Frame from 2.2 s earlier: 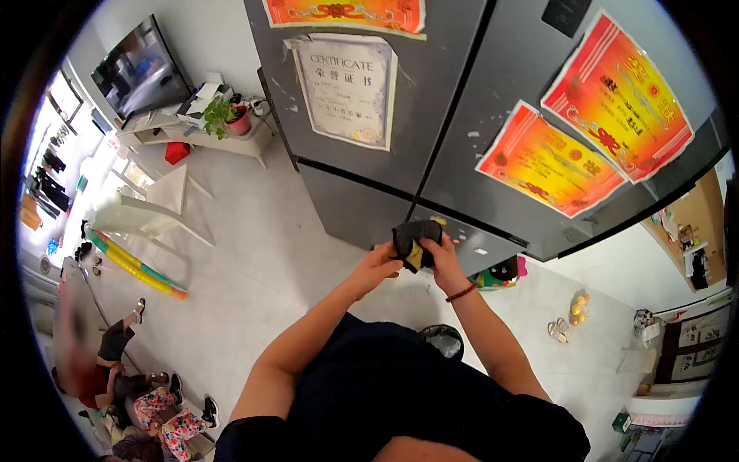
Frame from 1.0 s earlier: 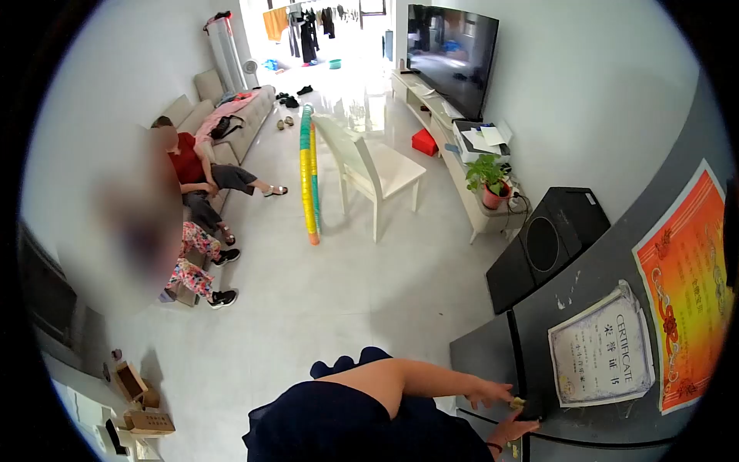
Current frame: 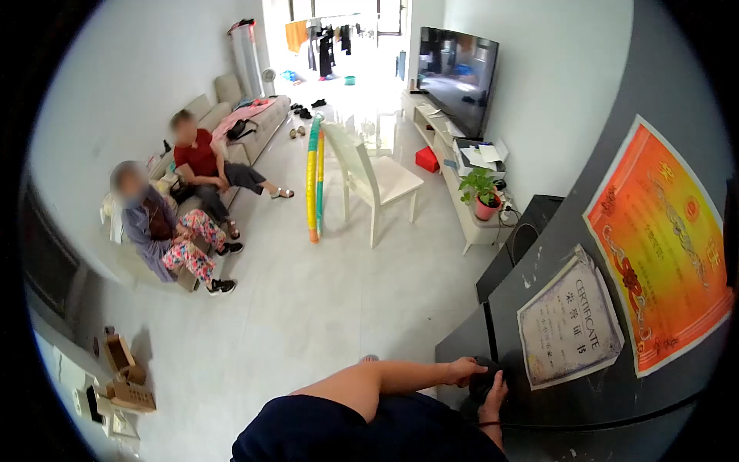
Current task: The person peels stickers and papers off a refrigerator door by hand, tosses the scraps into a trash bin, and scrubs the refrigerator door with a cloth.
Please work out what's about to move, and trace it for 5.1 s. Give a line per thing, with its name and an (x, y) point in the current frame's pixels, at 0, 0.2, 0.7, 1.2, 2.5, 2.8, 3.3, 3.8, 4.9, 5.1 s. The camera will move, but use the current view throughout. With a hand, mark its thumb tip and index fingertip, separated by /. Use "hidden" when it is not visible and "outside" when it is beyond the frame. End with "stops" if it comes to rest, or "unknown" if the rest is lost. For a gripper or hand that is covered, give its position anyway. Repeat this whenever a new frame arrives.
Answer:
gray and yellow cloth: (484, 379) (483, 379) (511, 326) (476, 351) (450, 383) (458, 383) (456, 388) (459, 370) (483, 366) (487, 394)
left hand: (487, 368)/(480, 371) (485, 363)/(479, 361) (516, 295)/(520, 295) (495, 367)/(496, 346) (460, 368)/(465, 363) (449, 359)/(450, 359) (435, 362)/(435, 368) (449, 340)/(456, 340) (485, 375)/(489, 373) (489, 402)/(491, 401)
right hand: (504, 371)/(495, 369) (503, 377)/(497, 373) (509, 377)/(503, 371) (500, 395)/(494, 392) (475, 370)/(463, 368) (481, 366)/(468, 366) (483, 377)/(471, 372) (479, 388)/(477, 384) (478, 390)/(496, 383) (482, 417)/(497, 409)

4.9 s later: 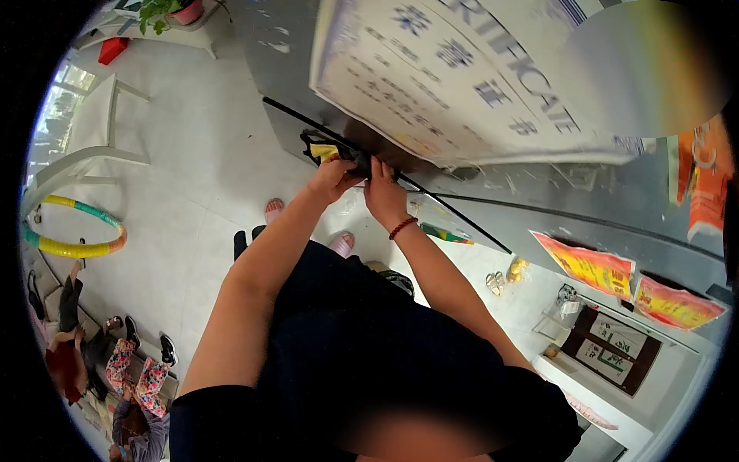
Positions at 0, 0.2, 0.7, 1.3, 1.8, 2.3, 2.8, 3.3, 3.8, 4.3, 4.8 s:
gray and yellow cloth: (342, 156) (379, 173) (431, 207) (458, 228) (495, 259) (442, 225) (432, 221) (440, 231) (448, 250) (449, 242) (450, 241)
left hand: (355, 162)/(356, 155) (390, 179)/(391, 173) (431, 205)/(431, 200) (443, 229)/(444, 222) (444, 240)/(464, 216) (435, 234)/(463, 214) (428, 235)/(464, 219) (430, 235)/(463, 219) (446, 238)/(458, 246) (448, 230)/(459, 234) (448, 231)/(459, 233)
right hand: (367, 185)/(375, 158) (400, 200)/(406, 178) (443, 230)/(458, 213) (475, 242)/(477, 229) (498, 265)/(506, 262) (462, 234)/(459, 226) (442, 225)/(433, 221) (444, 224)/(441, 224) (457, 247)/(457, 246) (463, 241)/(462, 242) (459, 247)/(457, 247)

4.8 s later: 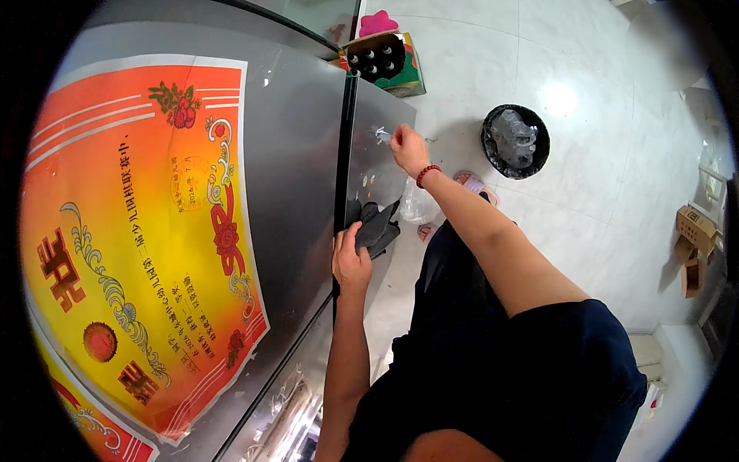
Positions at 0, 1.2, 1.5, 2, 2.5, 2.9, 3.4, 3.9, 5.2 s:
gray and yellow cloth: (374, 228) (377, 228) (376, 227) (384, 239) (417, 293) (438, 339) (452, 324) (489, 290) (521, 246)
small white sticker: (383, 135) (441, 146) (513, 147) hidden hidden hidden hidden hidden hidden
clear plastic bag: (417, 206) (417, 206) (417, 206) (417, 206) (417, 206) (417, 206) (417, 206) (417, 206) (540, 99)
left hand: (360, 248)/(358, 223) (359, 247)/(359, 222) (359, 247)/(358, 222) (372, 262)/(364, 246) (400, 309)/(398, 301) (427, 350)/(424, 341) (441, 338)/(441, 326) (484, 303)/(479, 291) (520, 256)/(522, 243)
right hand: (395, 137)/(399, 136) (444, 149)/(444, 147) (516, 151)/(518, 148) (489, 151)/(489, 157) (429, 226)/(434, 228) (490, 224)/(493, 225) (500, 242)/(503, 239) (473, 233)/(478, 228) (546, 90)/(546, 86)

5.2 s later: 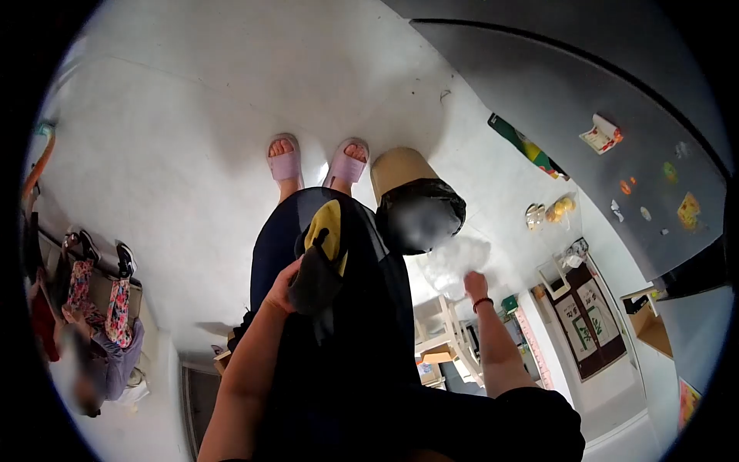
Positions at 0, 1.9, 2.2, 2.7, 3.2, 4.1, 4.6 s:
gray and yellow cloth: (320, 258) (325, 262) (328, 264) (330, 269) (279, 216) outside (598, 408)
trash bin with black liner: (416, 203) (416, 203) (416, 203) (417, 202) (362, 107) (334, 93) (334, 93)
clear plastic bag: (454, 263) (404, 226) (407, 221) (410, 217) (354, 108) (344, 107) (338, 106)
left hand: (303, 258)/(321, 256) (311, 263)/(328, 265) (315, 265)/(331, 267) (313, 263)/(331, 263) (258, 221)/(277, 210) outside (574, 447)/(586, 415)
right hand: (462, 276)/(462, 273) (404, 201)/(412, 189) (416, 197)/(423, 194) (413, 180)/(418, 189) (301, 153)/(314, 136) outside (641, 390)/(635, 368)

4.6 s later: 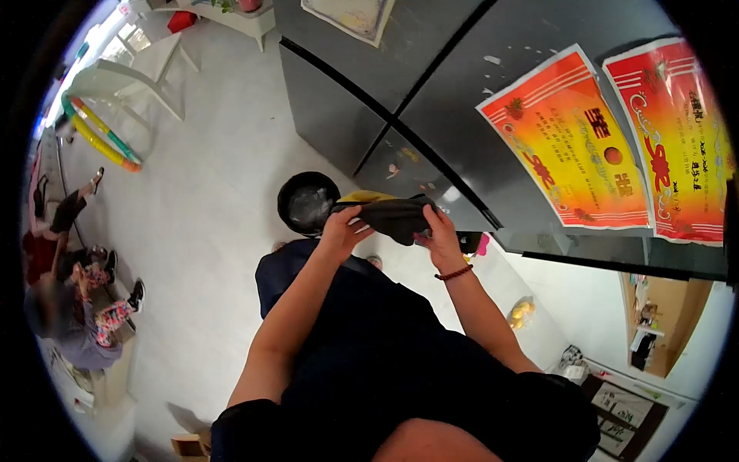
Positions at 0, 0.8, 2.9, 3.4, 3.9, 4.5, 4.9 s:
gray and yellow cloth: (387, 215) (403, 162) (453, 188) (462, 124) (457, 111) (452, 105) (478, 64)
left hand: (357, 205)/(364, 204) (422, 158)/(414, 159) (455, 182)/(449, 185) (477, 127)/(466, 110) (479, 133)/(478, 125) (477, 135)/(478, 118) (506, 95)/(507, 73)
right hand: (428, 206)/(420, 208) (441, 210)/(443, 187) (491, 186)/(476, 188) (504, 179)/(483, 188) (499, 176)/(480, 185) (495, 178)/(476, 183) (496, 173)/(492, 168)

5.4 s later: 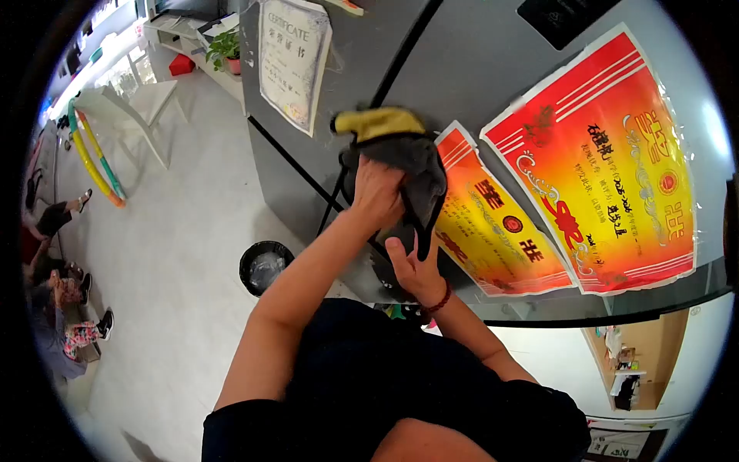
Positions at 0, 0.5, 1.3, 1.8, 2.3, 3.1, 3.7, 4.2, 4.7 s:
gray and yellow cloth: (393, 162) (384, 189) (384, 189) (353, 163) (345, 168) (350, 118) (338, 201) (340, 219) (345, 213)
left hand: (408, 182)/(415, 158) (388, 196)/(390, 177) (381, 198)/(382, 182) (358, 171)/(356, 160) (354, 176)/(355, 168) (365, 146)/(366, 125) (359, 205)/(362, 198) (359, 223)/(352, 212) (372, 210)/(369, 200)
right hand: (387, 240)/(408, 204) (383, 247)/(398, 220) (381, 235)/(389, 213) (356, 214)/(371, 183) (353, 215)/(364, 175) (349, 193)/(372, 149) (337, 244)/(343, 212) (348, 259)/(351, 223) (365, 255)/(368, 223)

